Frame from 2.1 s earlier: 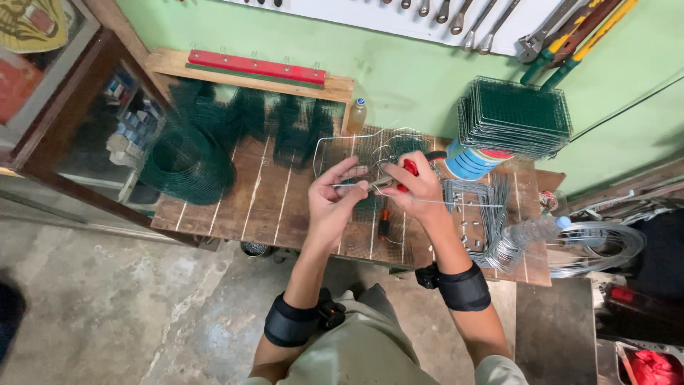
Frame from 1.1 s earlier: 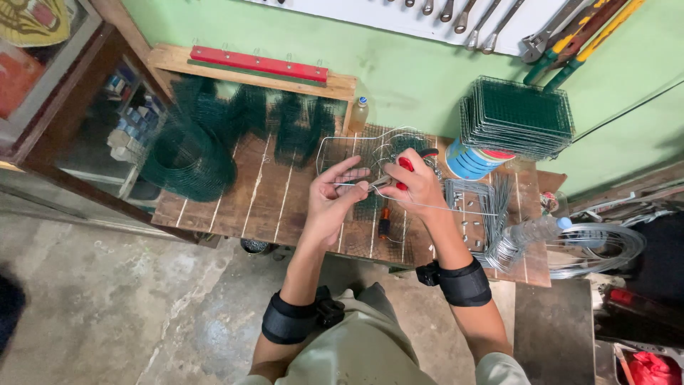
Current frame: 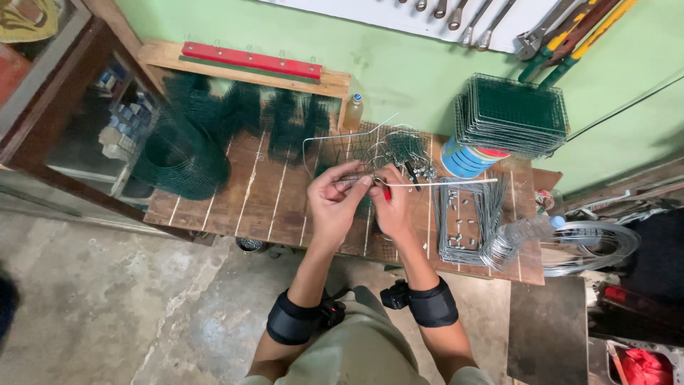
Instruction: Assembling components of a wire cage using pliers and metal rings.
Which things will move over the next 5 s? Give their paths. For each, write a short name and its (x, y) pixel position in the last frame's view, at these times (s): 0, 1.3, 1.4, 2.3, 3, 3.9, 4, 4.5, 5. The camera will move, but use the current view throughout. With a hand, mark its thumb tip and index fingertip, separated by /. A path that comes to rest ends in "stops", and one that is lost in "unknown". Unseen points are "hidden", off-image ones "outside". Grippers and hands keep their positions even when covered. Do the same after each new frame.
bent wire frame with mesh panel: (351, 156) (403, 163) (402, 164) (399, 153) (400, 157) (405, 159) (407, 160) (412, 166) (412, 166)
red-handled pliers: (386, 189) (433, 202) (433, 201) (416, 199) (415, 200) (426, 193) (428, 193) (426, 199) (427, 206)
left hand: (365, 181)/(359, 162) (392, 198)/(394, 164) (390, 193)/(390, 162) (393, 188)/(385, 157) (400, 190)/(392, 160) (404, 195)/(394, 159) (406, 197)/(397, 159) (406, 201)/(402, 164) (409, 201)/(403, 168)
right hand: (369, 188)/(372, 178) (438, 183)/(434, 178) (436, 183)/(432, 178) (403, 192)/(401, 186) (405, 192)/(407, 199) (410, 194)/(416, 181) (410, 196)/(416, 182) (411, 202)/(416, 188) (410, 202)/(420, 199)

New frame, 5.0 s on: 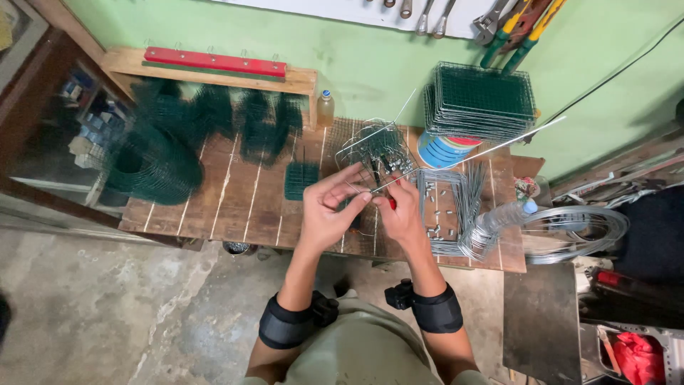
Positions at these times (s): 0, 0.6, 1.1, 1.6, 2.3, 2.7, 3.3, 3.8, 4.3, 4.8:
bent wire frame with mesh panel: (370, 160) (376, 165) (371, 164) (378, 168) (361, 147) (367, 149) stops
red-handled pliers: (390, 200) (394, 197) (392, 205) (390, 208) (394, 194) (410, 187) (403, 196) stops
left hand: (366, 196)/(359, 163) (369, 202)/(365, 165) (369, 199)/(362, 168) (372, 197)/(367, 173) (356, 183)/(347, 154) (354, 178)/(350, 152) (371, 181)/(365, 145) (371, 178)/(364, 154) stops
right hand: (372, 197)/(384, 193) (375, 202)/(386, 184) (376, 202)/(379, 193) (378, 199)/(388, 204) (376, 188)/(388, 185) (412, 168)/(404, 168) (405, 174)/(396, 171) (402, 180)/(396, 173) stops

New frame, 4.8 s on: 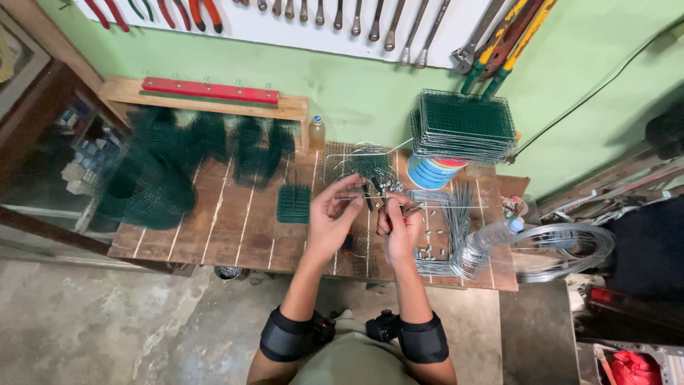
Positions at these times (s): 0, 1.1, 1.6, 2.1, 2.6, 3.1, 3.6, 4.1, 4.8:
red-handled pliers: (398, 217) (397, 217) (373, 228) (369, 223) (369, 222) (367, 223) (371, 222) (369, 222) (365, 222)
right hand: (394, 202)/(387, 197) (397, 203)/(383, 203) (378, 212)/(363, 208) (374, 209)/(362, 217) (373, 205)/(363, 219) (374, 205)/(363, 221) (378, 205)/(367, 220) (377, 206)/(363, 219) (371, 206)/(361, 218)

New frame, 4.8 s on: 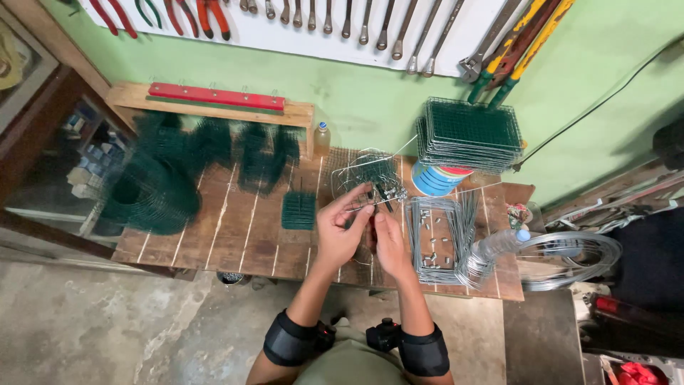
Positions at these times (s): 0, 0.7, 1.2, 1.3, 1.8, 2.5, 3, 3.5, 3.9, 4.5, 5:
bent wire frame with mesh panel: (367, 184) (344, 169) (317, 165) (313, 167) (304, 172) (290, 170) (301, 186) (290, 178) (283, 174) (285, 174) (290, 179)
red-handled pliers: (373, 230) (346, 218) (327, 216) (324, 218) (313, 215) (317, 203) (324, 194) (319, 205) (316, 212) (309, 219) (310, 222)
left hand: (369, 209)/(366, 184) (339, 194)/(338, 171) (315, 191)/(312, 166) (312, 192)/(309, 168) (296, 188)/(294, 173) (289, 197)/(284, 171) (290, 211)/(295, 182) (286, 208)/(283, 178) (284, 204)/(278, 181) (283, 203)/(280, 181) (285, 203)/(282, 186)
right hand: (380, 214)/(369, 226) (353, 200)/(343, 217) (335, 198)/(326, 218) (331, 199)/(323, 219) (313, 195)/(310, 216) (303, 199)/(310, 188) (303, 213)/(313, 186) (299, 209)/(314, 200) (299, 205)/(313, 208) (297, 206)/(302, 208) (301, 207)/(300, 217)

